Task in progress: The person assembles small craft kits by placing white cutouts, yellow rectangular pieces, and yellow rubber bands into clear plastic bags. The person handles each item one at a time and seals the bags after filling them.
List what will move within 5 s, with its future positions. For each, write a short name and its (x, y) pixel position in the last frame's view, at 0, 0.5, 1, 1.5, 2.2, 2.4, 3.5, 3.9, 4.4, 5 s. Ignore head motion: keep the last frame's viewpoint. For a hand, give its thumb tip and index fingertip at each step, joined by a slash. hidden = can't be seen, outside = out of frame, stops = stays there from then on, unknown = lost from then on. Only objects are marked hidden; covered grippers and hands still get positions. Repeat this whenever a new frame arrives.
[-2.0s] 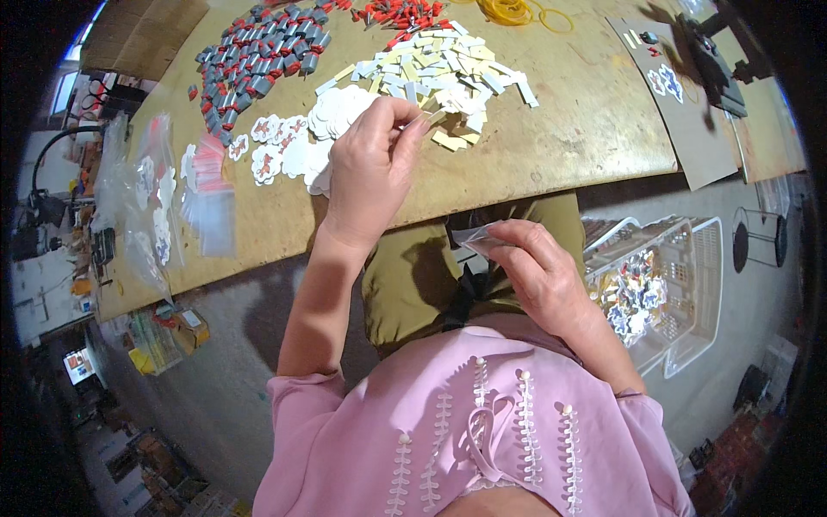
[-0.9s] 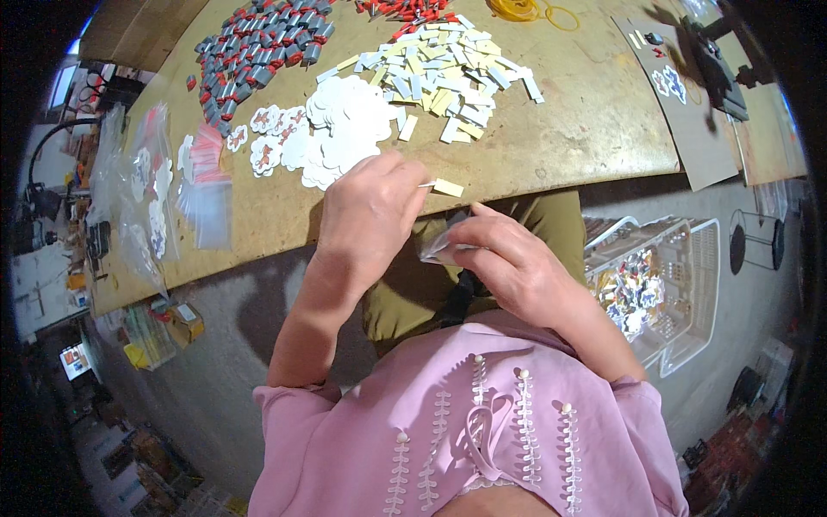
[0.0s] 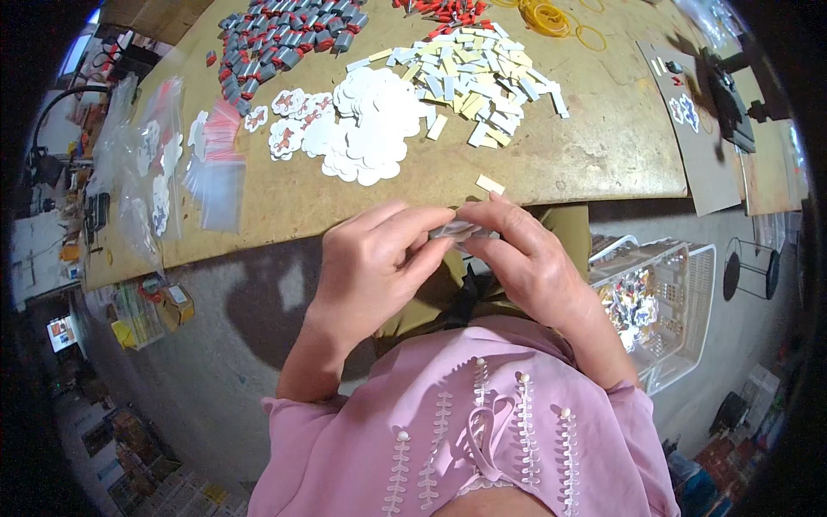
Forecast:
small clear zip bag: (461, 233) (471, 252) (472, 254) (470, 237) (512, 248) (520, 241) (531, 229) (546, 226) (534, 228) (531, 232)
small grey motor with red cap: hidden hidden (295, 60) (492, 235) hidden hidden hidden hidden hidden hidden
small red plastic piece: hidden hidden hidden hidden (413, 28) (387, 12) hidden hidden hidden hidden
yellow rubber band: hidden hidden hidden hidden hidden hidden hidden (523, 23) outside outside
left hand: (438, 242)/(443, 220) (459, 287)/(452, 277) (302, 63)/(293, 49) (471, 232)/(489, 208) (414, 30)/(402, 29) (388, 20)/(378, 19) (536, 57)/(551, 50) (523, 20)/(515, 16) outside outside
right hand: (480, 258)/(475, 242) (493, 279)/(482, 263) (502, 278)/(491, 263) (510, 268)/(499, 249) (543, 271)/(536, 256) (547, 265)/(541, 249) (550, 260)/(554, 242) (562, 257)/(565, 241) (556, 258)/(554, 244) (553, 260)/(551, 246)

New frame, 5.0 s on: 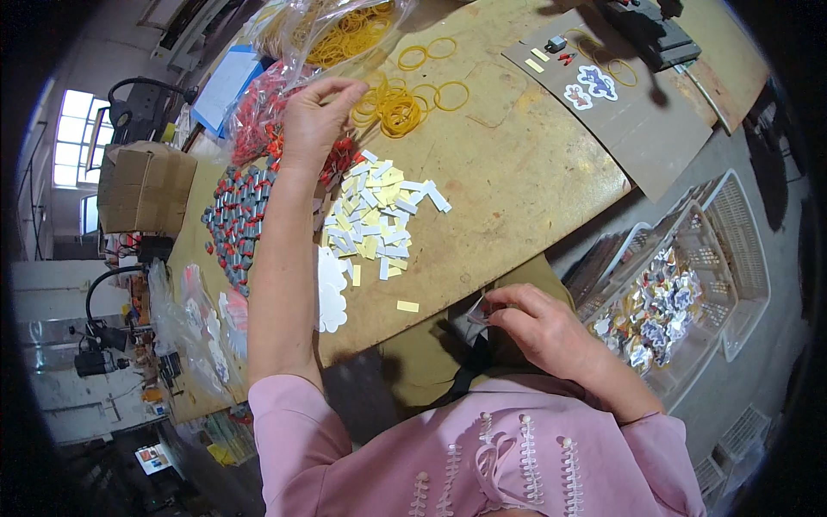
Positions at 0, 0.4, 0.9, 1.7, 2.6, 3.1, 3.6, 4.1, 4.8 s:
small clear zip bag: (476, 315) (472, 320) (461, 336) (458, 338) (457, 358) (457, 365) (450, 364) (439, 352) (444, 351)
yellow rubber band: (367, 94) (427, 174) (441, 274) (430, 328) (457, 353) (457, 361) (449, 361) (437, 356) (438, 359)
left hand: (361, 89)/(361, 92) (399, 180)/(416, 175) (423, 289)/(445, 282) (420, 322)/(417, 312) (447, 379)/(437, 372) (436, 404)/(436, 370) (442, 391)/(432, 374) (432, 367)/(426, 354) (447, 358)/(439, 353)
right hand: (508, 330)/(498, 320) (509, 331)/(499, 322) (497, 345)/(489, 336) (484, 352)/(473, 343) (469, 371)/(453, 364) (468, 375)/(459, 367) (460, 380)/(449, 372) (462, 362)/(446, 360) (463, 359)/(453, 355)

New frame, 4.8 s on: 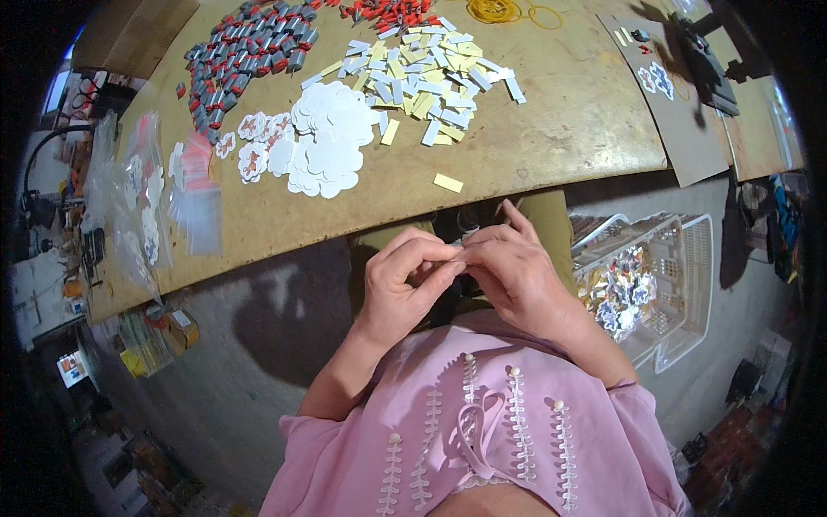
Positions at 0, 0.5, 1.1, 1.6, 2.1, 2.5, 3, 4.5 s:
small clear zip bag: (456, 256) (459, 267) (453, 270) (552, 239) hidden hidden hidden hidden
small clear zip bag: hidden hidden hidden hidden (210, 215) (209, 221) (386, 262) (444, 242)
left hand: (458, 265)/(453, 256) (443, 258)/(439, 254) (465, 260)/(456, 256) (395, 250)/(390, 248) (233, 221)/(230, 215) (204, 238)/(201, 230) (377, 300)/(386, 287) (441, 274)/(429, 269)
right hand: (473, 272)/(467, 263) (486, 252)/(488, 243) (479, 255)/(479, 250) (592, 225)/(588, 225) (608, 249)/(612, 251) (538, 215)/(532, 209) (423, 261)/(421, 275) (443, 259)/(446, 270)

